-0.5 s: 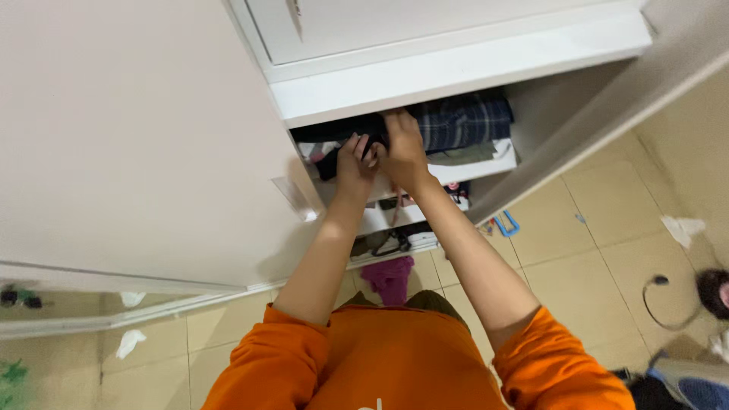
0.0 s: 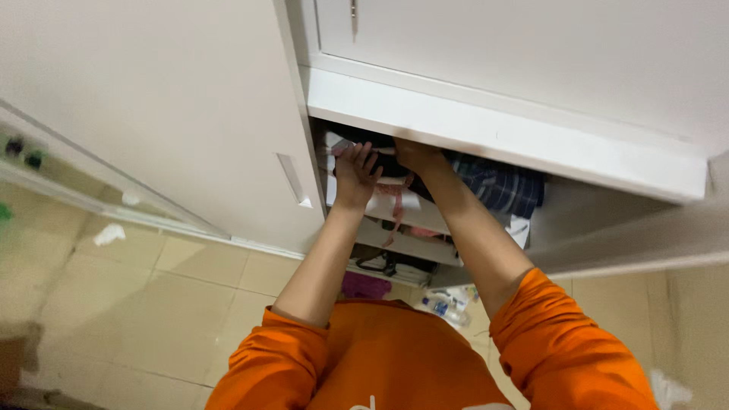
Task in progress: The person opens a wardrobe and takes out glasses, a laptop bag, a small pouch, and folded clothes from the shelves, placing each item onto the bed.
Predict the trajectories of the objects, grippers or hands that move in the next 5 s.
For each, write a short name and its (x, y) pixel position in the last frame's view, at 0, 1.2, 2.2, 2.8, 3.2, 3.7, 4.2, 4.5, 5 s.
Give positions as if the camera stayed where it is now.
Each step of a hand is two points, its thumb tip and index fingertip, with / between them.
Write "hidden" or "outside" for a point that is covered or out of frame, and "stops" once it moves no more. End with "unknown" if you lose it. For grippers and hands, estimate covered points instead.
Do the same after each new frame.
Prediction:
stack of folded clothes topped by a white shirt with black lettering: hidden (363, 138) (404, 257) (290, 384) outside outside outside outside outside
left hand: (350, 148)/(360, 144) (366, 143)/(379, 134) (367, 255)/(407, 241) outside outside outside outside outside outside
right hand: (397, 146)/(397, 133) (413, 128)/(419, 93) (482, 258)/(469, 235) (323, 377)/(313, 345) outside outside outside outside outside

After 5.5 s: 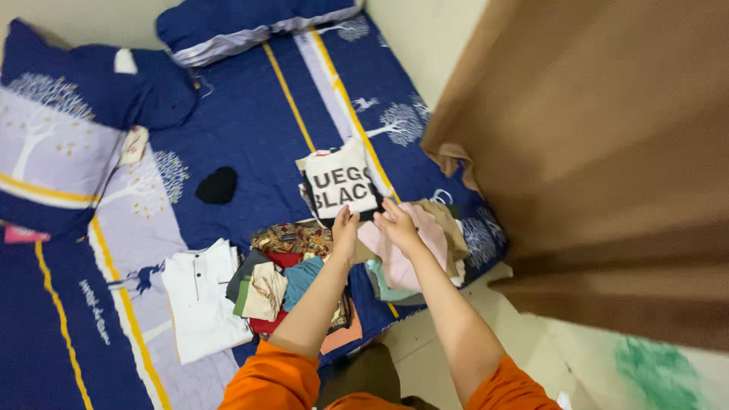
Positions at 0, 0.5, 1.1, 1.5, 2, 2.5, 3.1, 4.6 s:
left hand: (358, 212)/(347, 203) (525, 325)/(530, 329) outside outside outside outside outside outside
right hand: (376, 215)/(384, 196) outside/(589, 386) outside outside outside outside outside outside

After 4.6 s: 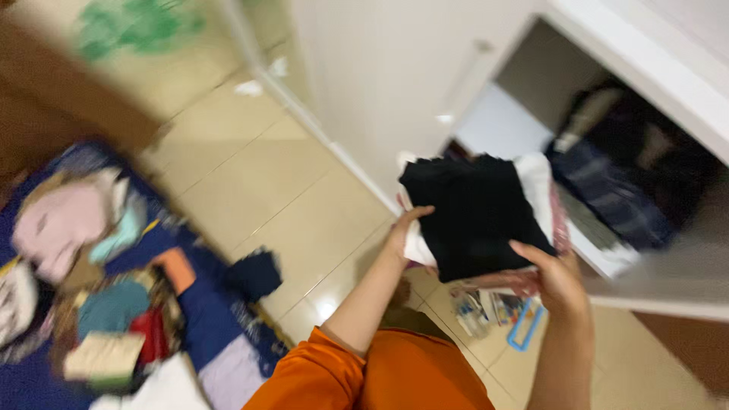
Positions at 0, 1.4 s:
stack of folded clothes topped by a black garment: (478, 216) outside
left hand: (429, 208)/(440, 203) outside
right hand: (514, 247)/(528, 232) (122, 409)/(133, 394)

